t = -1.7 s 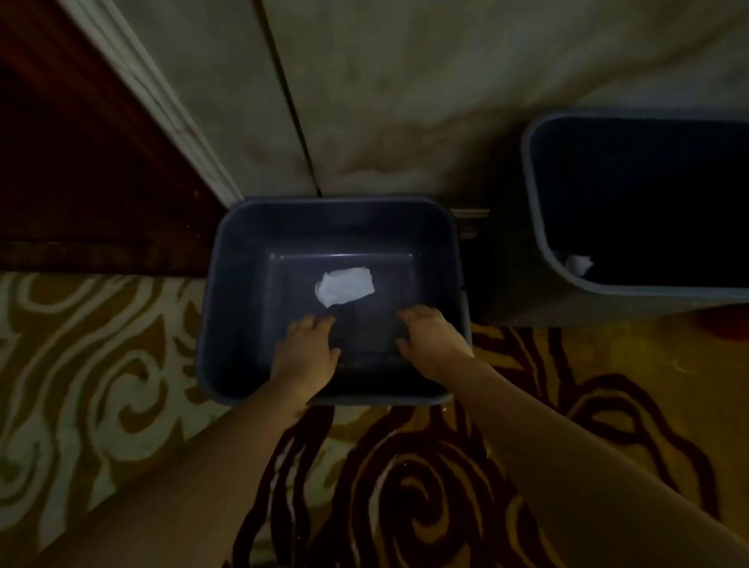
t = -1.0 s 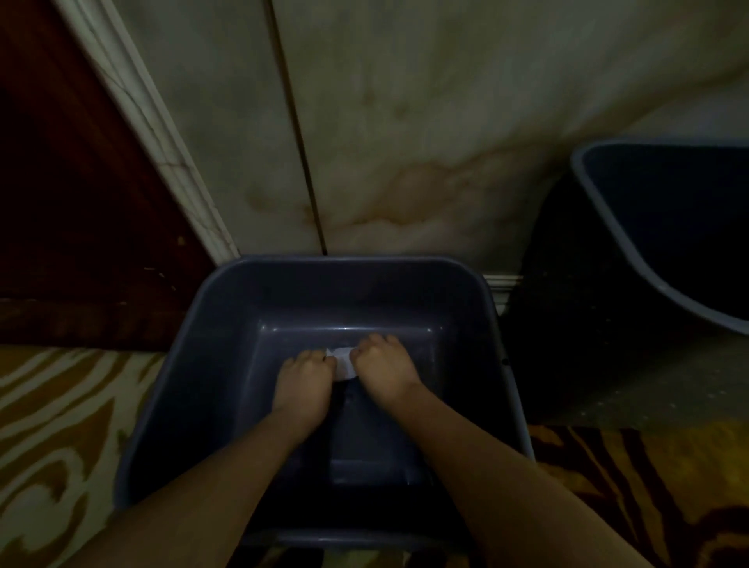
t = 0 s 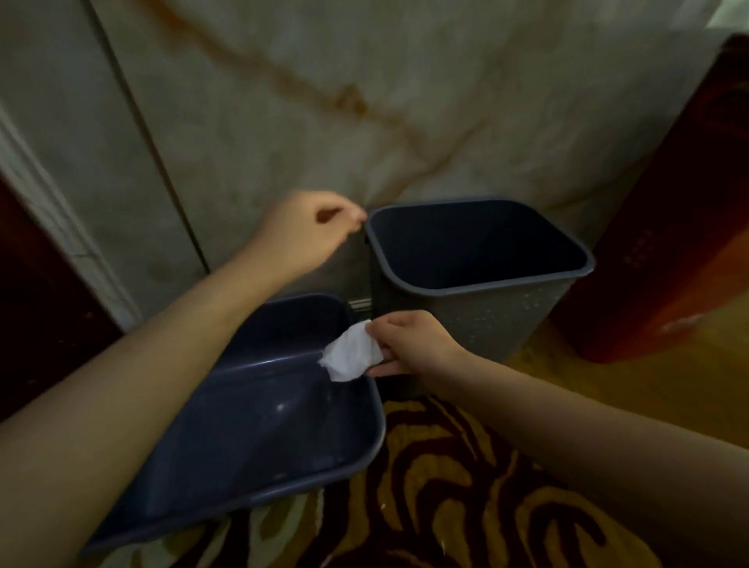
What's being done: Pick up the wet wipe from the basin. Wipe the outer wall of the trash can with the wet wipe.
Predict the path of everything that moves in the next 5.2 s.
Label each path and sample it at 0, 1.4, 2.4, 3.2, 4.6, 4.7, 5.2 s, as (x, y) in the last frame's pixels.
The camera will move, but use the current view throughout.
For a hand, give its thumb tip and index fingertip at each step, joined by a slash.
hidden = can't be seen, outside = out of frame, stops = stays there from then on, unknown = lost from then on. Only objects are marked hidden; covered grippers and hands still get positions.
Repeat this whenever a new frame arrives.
white wet wipe: (352, 351) (490, 268) (506, 312) (604, 434) (483, 347) (556, 401) (598, 437)
gray plastic trash can: (468, 287) (492, 375) (483, 367) (484, 358) stops
left hand: (355, 209)/(367, 210) (463, 276)/(472, 302) (458, 270)/(469, 294) (470, 270)/(465, 282) (463, 269)/(453, 275) (464, 269)/(452, 274) (412, 335)/(431, 348)
right hand: (368, 326)/(359, 335) (490, 288)/(493, 263) (509, 335)/(513, 301) (592, 443)/(613, 417) (467, 371)/(487, 334) (545, 420)/(563, 391) (580, 440)/(599, 420)

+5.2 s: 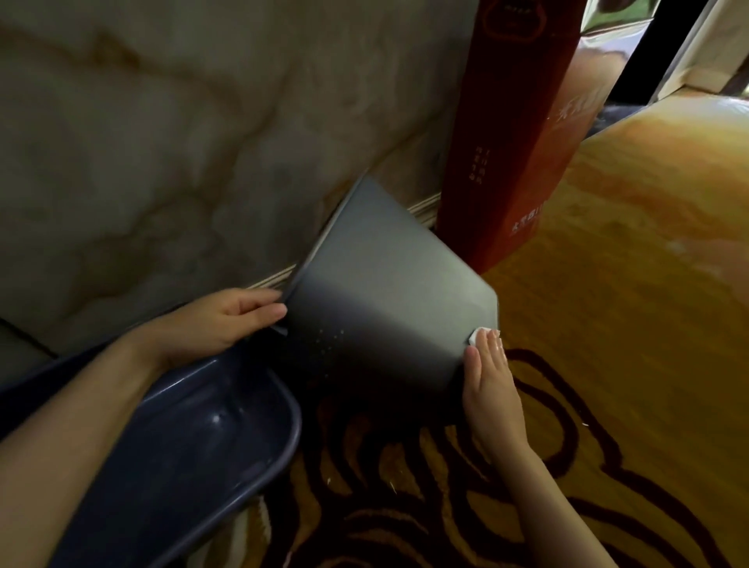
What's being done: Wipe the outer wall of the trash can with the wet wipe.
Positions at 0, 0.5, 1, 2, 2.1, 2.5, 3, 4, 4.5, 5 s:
white wet wipe: (481, 338) (376, 246) (489, 267) (461, 288) (385, 307) (538, 315) (539, 258) (535, 243) (519, 254) (524, 228)
gray plastic trash can: (384, 302) (415, 313) (410, 310) (406, 300) (410, 294) (432, 283) (435, 273) (455, 311) (466, 323) (504, 308)
left hand: (286, 311)/(312, 316) (329, 222)/(351, 245) (303, 224)/(321, 239) (305, 213)/(315, 223) (307, 208)/(317, 217) (348, 179)/(352, 196) (384, 197)/(389, 214) (391, 163)/(396, 166) (462, 235)/(451, 266) (467, 223)/(482, 218)
right hand: (470, 346)/(481, 324) (363, 280)/(367, 235) (461, 291)/(484, 252) (432, 323)/(445, 279) (357, 365)/(367, 308) (513, 339)/(536, 308) (517, 256)/(531, 244) (557, 220)/(520, 236) (531, 241)/(519, 248) (513, 239)/(502, 208)

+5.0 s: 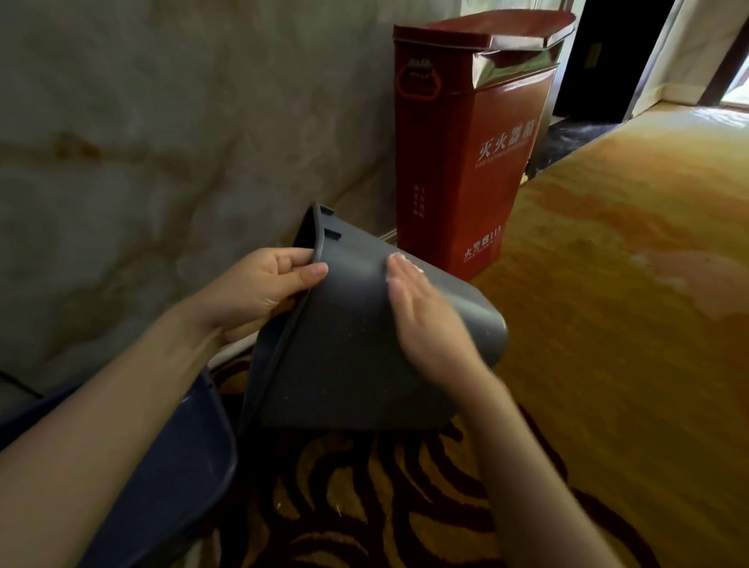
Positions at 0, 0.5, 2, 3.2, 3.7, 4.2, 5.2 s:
white wet wipe: (404, 265) (397, 247) (429, 290) (420, 291) (379, 282) (465, 318) (417, 286)
gray plastic trash can: (369, 337) (390, 314) (376, 304) (376, 291) (380, 288) (386, 287) (399, 276)
left hand: (325, 268)/(349, 262) (378, 234)/(398, 232) (356, 201)/(361, 210) (349, 245)/(367, 229) (352, 234)/(358, 219) (358, 233)/(366, 223) (363, 307)/(379, 286)
right hand: (388, 276)/(389, 248) (374, 286)/(385, 243) (409, 315)/(422, 283) (407, 309)/(413, 285) (368, 314)/(368, 281) (459, 327)/(463, 313) (407, 307)/(411, 281)

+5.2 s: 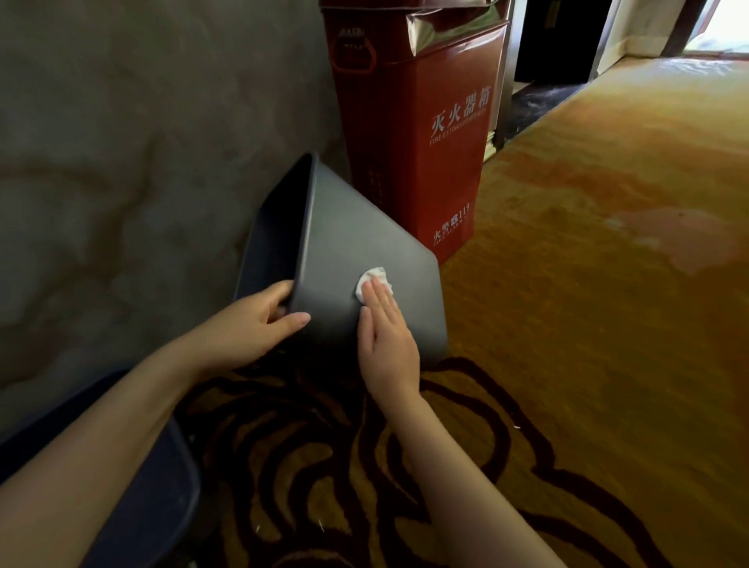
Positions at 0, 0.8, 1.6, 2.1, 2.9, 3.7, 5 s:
white wet wipe: (373, 282) (282, 284) (402, 310) (249, 312) (413, 282) (308, 302) (390, 277)
gray plastic trash can: (348, 275) (335, 320) (313, 338) (322, 324) (309, 315) (303, 306) (297, 331)
left hand: (311, 314)/(327, 289) (258, 244)/(279, 265) (229, 230)/(243, 254) (207, 229)/(217, 247) (236, 253)/(254, 262) (220, 237)/(238, 247) (228, 206)/(230, 225)
right hand: (363, 307)/(366, 276) (257, 334)/(255, 294) (398, 322)/(401, 299) (240, 352)/(229, 319) (416, 287)/(412, 270) (310, 325)/(303, 295) (395, 270)/(391, 262)

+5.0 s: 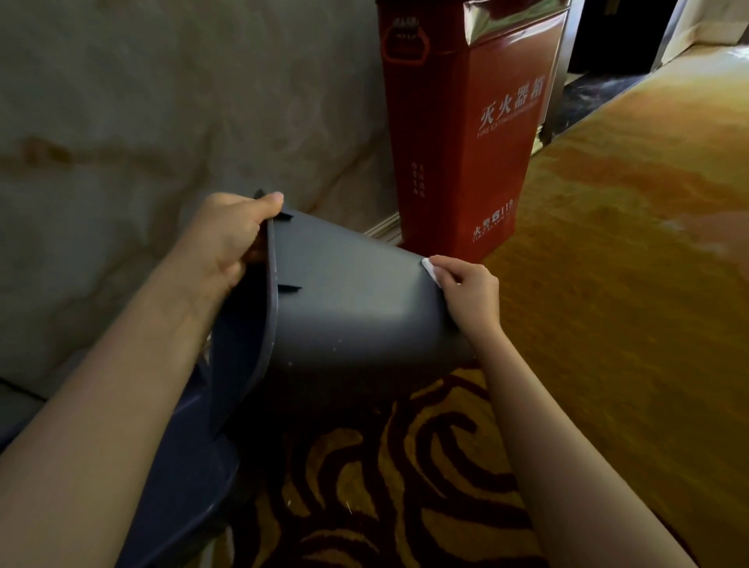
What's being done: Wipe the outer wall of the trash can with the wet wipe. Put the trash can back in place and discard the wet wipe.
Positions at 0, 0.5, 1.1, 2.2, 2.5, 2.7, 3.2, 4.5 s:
white wet wipe: (431, 269) (365, 267) (330, 260) (352, 239) (457, 278) (453, 271) (440, 291) (279, 272)
gray plastic trash can: (339, 316) (337, 319) (335, 306) (337, 284) (343, 283) (344, 285) (296, 289) (261, 309)
left hand: (282, 192)/(284, 210) (284, 191)/(285, 202) (293, 188)/(316, 222) (310, 189)/(330, 214) (331, 177)/(342, 206) (355, 214)/(335, 195) (312, 257)/(303, 222) (248, 331)/(231, 348)
right hand: (437, 263)/(432, 255) (367, 272)/(359, 252) (323, 293)/(322, 260) (352, 262)/(348, 235) (459, 280)/(465, 268) (458, 270)/(461, 260) (446, 278)/(445, 277) (273, 261)/(266, 263)

